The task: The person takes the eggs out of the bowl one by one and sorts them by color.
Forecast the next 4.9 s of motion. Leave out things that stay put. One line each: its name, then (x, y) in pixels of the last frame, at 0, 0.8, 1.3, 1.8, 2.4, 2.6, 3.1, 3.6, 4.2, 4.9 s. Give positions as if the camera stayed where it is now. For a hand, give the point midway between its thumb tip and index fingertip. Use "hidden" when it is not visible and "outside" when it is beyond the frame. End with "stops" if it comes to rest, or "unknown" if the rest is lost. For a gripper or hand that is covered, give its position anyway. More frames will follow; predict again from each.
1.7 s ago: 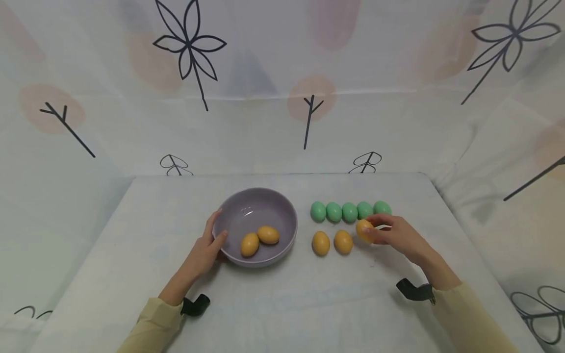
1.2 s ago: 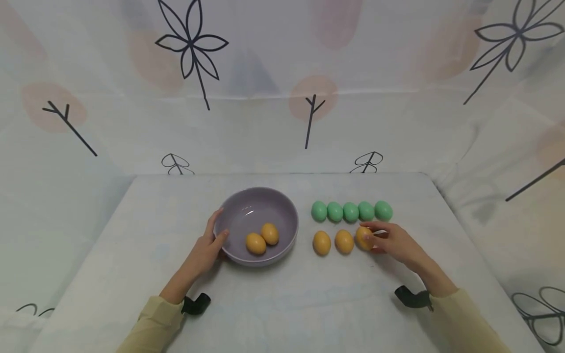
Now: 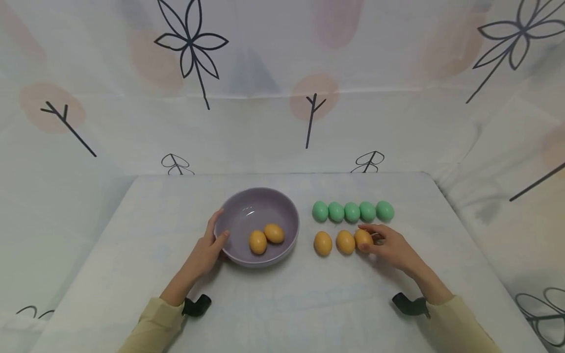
right hand: (367, 238) (368, 237) (368, 237) (371, 232) (344, 213) (321, 212) (281, 210) (258, 215) (275, 236) (276, 230)

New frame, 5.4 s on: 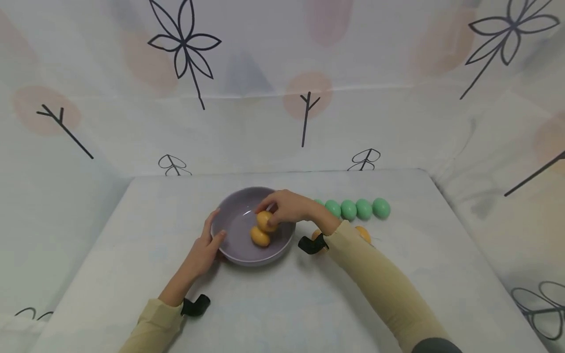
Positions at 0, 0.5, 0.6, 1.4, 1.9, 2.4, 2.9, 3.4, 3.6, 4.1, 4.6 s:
yellow egg: (267, 222) (274, 217) (277, 216) (349, 215) (380, 229) (381, 234) stops
right hand: (271, 220) (279, 214) (282, 213) (354, 212) (386, 224) (390, 229) (387, 231) (385, 230) (385, 230) (386, 231) (388, 219)

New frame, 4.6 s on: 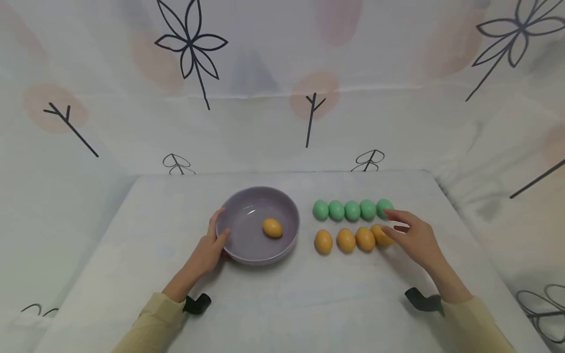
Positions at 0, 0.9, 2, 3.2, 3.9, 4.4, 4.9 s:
yellow egg: (272, 227) (272, 227) (273, 227) (276, 223) (292, 217) (325, 217) (367, 224)
right hand: (392, 220) (288, 212) (276, 228) (282, 222) (299, 215) (332, 215) (376, 221)

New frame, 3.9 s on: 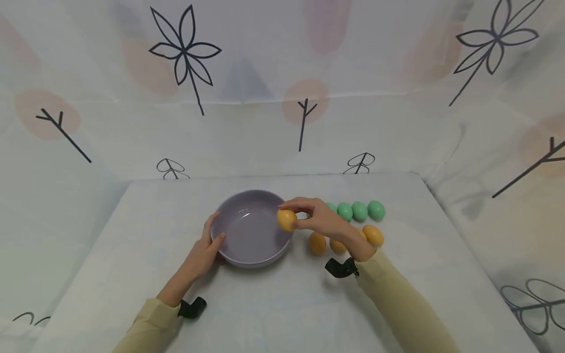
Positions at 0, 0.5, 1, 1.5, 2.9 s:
yellow egg: (286, 220) (318, 218) (359, 225) (396, 229) (390, 235)
right hand: (293, 217) (324, 217) (367, 222) (404, 225) (397, 231)

